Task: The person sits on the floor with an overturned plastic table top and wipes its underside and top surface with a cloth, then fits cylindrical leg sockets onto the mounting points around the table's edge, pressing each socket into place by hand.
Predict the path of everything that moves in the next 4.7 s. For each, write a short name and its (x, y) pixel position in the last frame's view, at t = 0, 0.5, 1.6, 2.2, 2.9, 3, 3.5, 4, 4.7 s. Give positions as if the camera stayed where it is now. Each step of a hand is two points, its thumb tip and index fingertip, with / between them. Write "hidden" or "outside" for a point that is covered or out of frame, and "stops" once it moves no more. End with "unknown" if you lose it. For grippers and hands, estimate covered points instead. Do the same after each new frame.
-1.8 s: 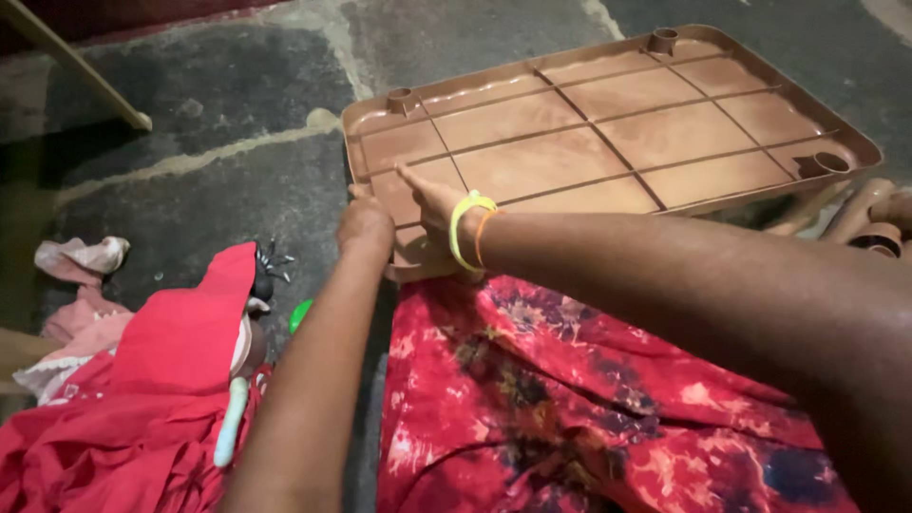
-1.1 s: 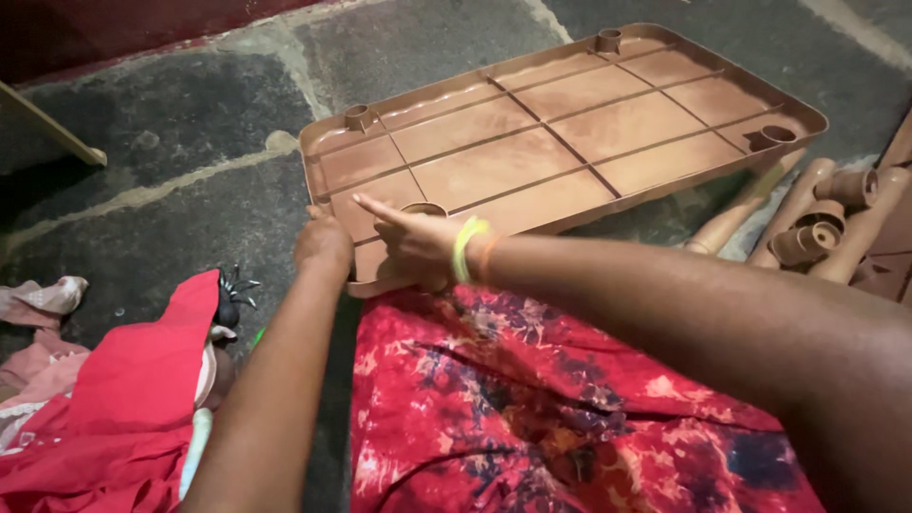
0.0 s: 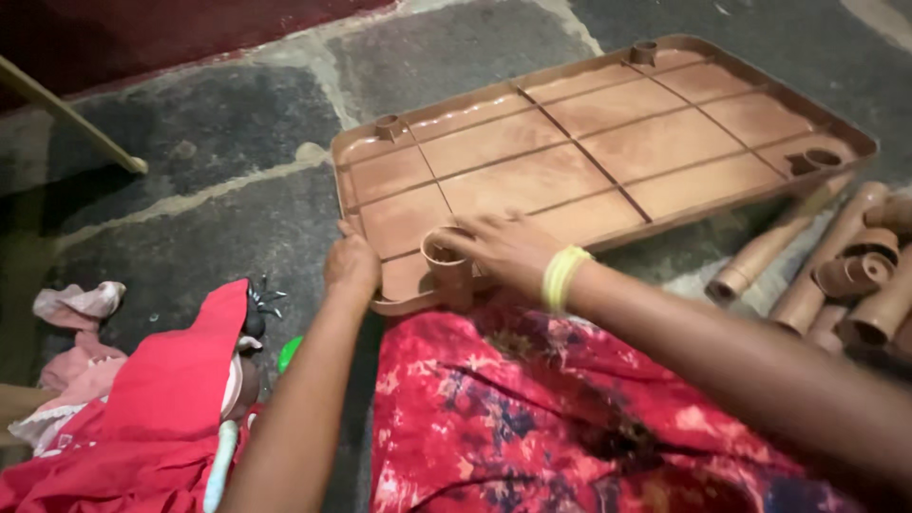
brown plastic table top: (577, 147) (580, 143) (593, 125) stops
short brown leg socket: (449, 261) (467, 238) (472, 210) (473, 212) (476, 219) (479, 219) (481, 217) (485, 223) (493, 224)
left hand: (351, 229)/(339, 232) (374, 212)/(357, 185) (450, 221)/(443, 174) (453, 223)/(447, 176) (466, 216)/(448, 179) (468, 215)/(450, 180) stops
right hand: (496, 306)/(441, 237) (564, 237)/(573, 237) (456, 218)/(465, 187) (456, 220)/(476, 190) (460, 228)/(482, 198) (462, 228)/(479, 196) (470, 229)/(485, 202) (503, 232)/(478, 206) (502, 220)/(480, 200)

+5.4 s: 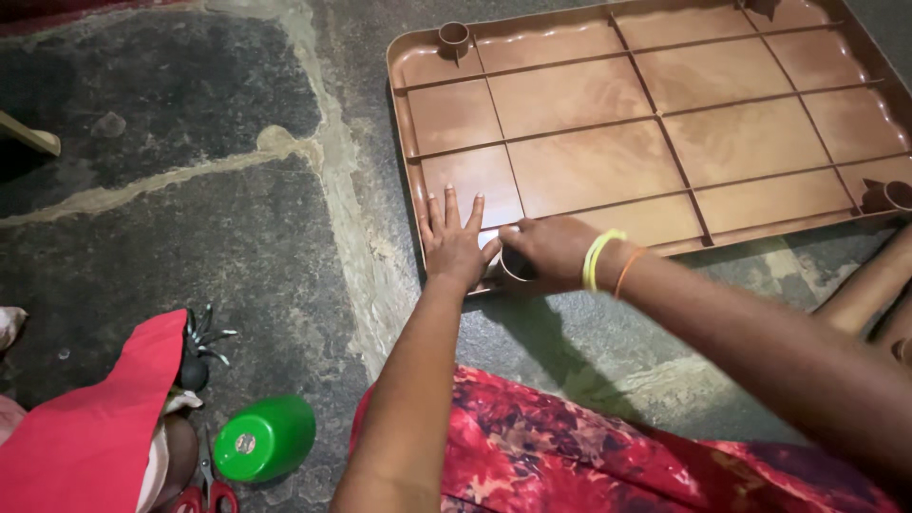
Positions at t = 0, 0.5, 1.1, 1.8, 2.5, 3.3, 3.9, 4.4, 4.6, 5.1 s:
brown plastic table top: (657, 118) (657, 118) (657, 118) (657, 118) (657, 118) (657, 118) (657, 118) (658, 131) (665, 142) (681, 143)
short brown leg socket: (519, 261) (570, 282) (826, 397) (878, 394) (878, 394) (878, 394) (878, 394) (878, 394) (878, 394) hidden
magenta cloth: hidden hidden hidden hidden outside outside hidden (761, 416) (650, 269) (562, 226)
left hand: (499, 243)/(479, 195) (503, 238)/(478, 192) (635, 293)/(632, 236) (639, 498)/(644, 495) outside outside outside/(911, 508) (465, 212)/(451, 182) (449, 223)/(420, 194) (411, 184)/(396, 198)
right hand: (505, 292)/(508, 242) (586, 315)/(587, 256) (848, 427)/outside (881, 461)/outside outside outside outside (686, 298)/(699, 279) (665, 209)/(689, 198) (535, 208)/(531, 191)

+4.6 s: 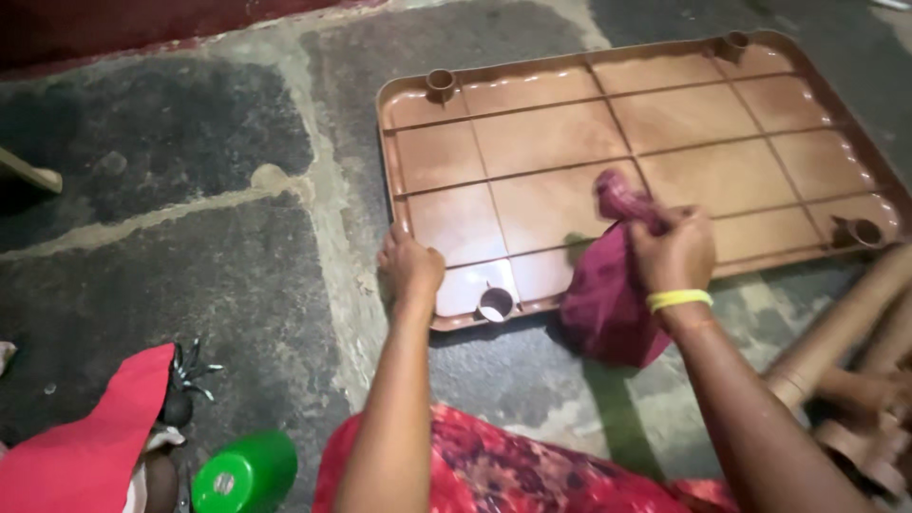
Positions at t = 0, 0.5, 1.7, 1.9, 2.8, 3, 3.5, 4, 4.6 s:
brown plastic table top: (633, 157) (601, 143) (584, 147) (583, 147) (590, 135) (577, 136) (548, 128) (570, 132) (576, 127)
magenta cloth: (613, 285) (530, 248) (437, 226) (418, 260) (425, 154) (401, 162) (385, 127) (381, 170) (453, 232)
left hand: (427, 249)/(397, 223) (387, 214)/(374, 229) (350, 212)/(372, 220) (341, 214)/(368, 218) (404, 231)/(384, 211) (408, 219)/(374, 212) (396, 214)/(378, 213) (368, 204)/(391, 221) (373, 210)/(387, 235)
right hand: (632, 223)/(654, 211) (509, 230)/(505, 213) (391, 221)/(384, 199) (444, 264)/(431, 272) (383, 155)/(379, 126) (404, 149)/(405, 156) (394, 108)/(391, 107) (402, 173)/(396, 179) (436, 304)/(422, 302)

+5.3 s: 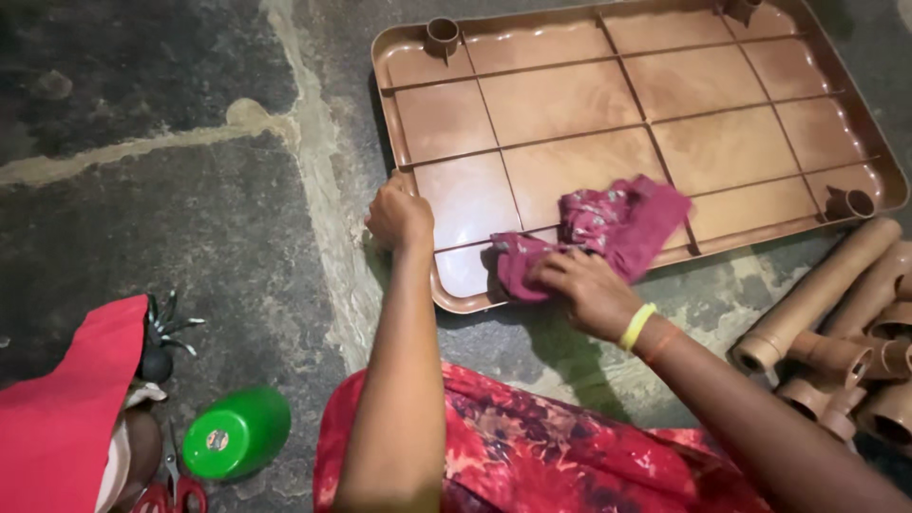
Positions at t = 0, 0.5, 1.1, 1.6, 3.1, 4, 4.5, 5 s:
magenta cloth: (606, 235) (727, 241) (552, 273) (668, 242) (617, 130) (636, 90) (531, 82) (530, 69)
left hand: (405, 186)/(408, 188) (409, 179)/(411, 187) (412, 180)/(409, 180) (494, 225)/(491, 183) (512, 174)/(480, 143) (512, 172)/(480, 135) stops
right hand: (553, 298)/(531, 282) (630, 274)/(630, 274) (483, 336)/(462, 318) (574, 253)/(568, 230) (551, 105)/(573, 75) (558, 54)/(577, 43) (466, 51)/(464, 46) (498, 90)/(485, 64)

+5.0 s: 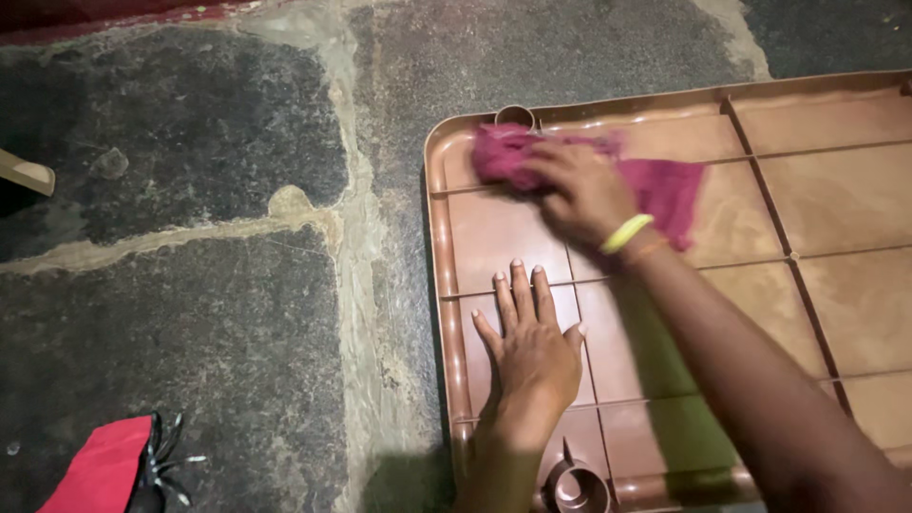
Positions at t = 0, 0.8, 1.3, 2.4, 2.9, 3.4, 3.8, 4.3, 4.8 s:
magenta cloth: (598, 174) (769, 222) (712, 202) (658, 332) (700, 338) (829, 446) (830, 465) outside (905, 503)
left hand: (583, 329)/(531, 270) (566, 319)/(525, 265) (564, 313)/(523, 262) (443, 265)/(388, 261) (468, 287)/(408, 260) (555, 384)/(523, 328) outside outside/(520, 503) outside/(633, 406)
right hand: (554, 200)/(536, 167) (699, 219)/(706, 203) (649, 198)/(662, 151) (622, 381)/(590, 330) (650, 382)/(633, 339) (712, 446)/(721, 456) (766, 477)/(753, 457) outside (814, 500)/(836, 482)

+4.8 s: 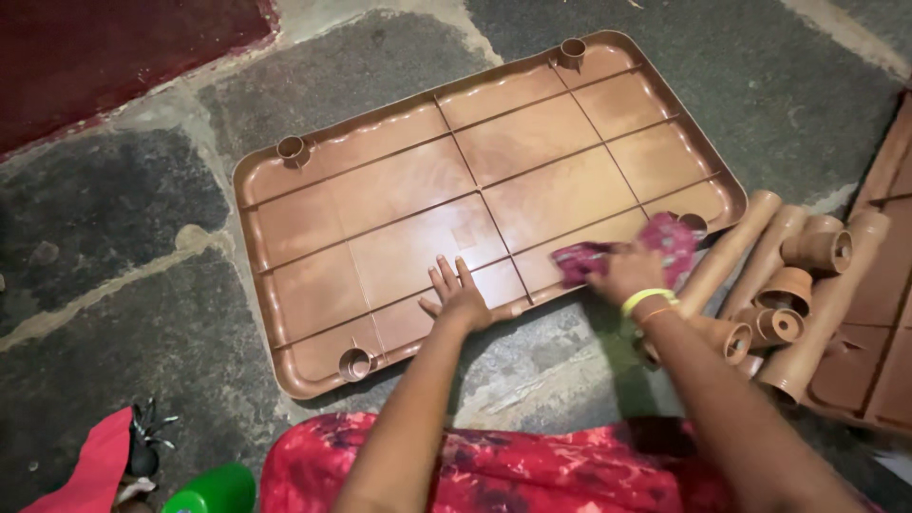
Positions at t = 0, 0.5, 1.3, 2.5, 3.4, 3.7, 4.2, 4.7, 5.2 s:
magenta cloth: (638, 254) (597, 269) (631, 235) (543, 178) (516, 131) (584, 108) (498, 156) (546, 226) (570, 276)
left hand: (523, 314)/(456, 256) (521, 319)/(451, 262) (515, 330)/(447, 260) (495, 292)/(445, 223) (488, 296)/(440, 224) (485, 292)/(438, 221) (490, 288)/(438, 219) (494, 288)/(439, 218) (495, 293)/(441, 222)
right hand: (590, 275)/(607, 262) (536, 305)/(552, 303) (591, 253)/(583, 243) (492, 177)/(483, 166) (457, 114)/(461, 99) (534, 89)/(552, 76) (469, 177)/(468, 151) (526, 244)/(521, 223) (587, 293)/(573, 258)

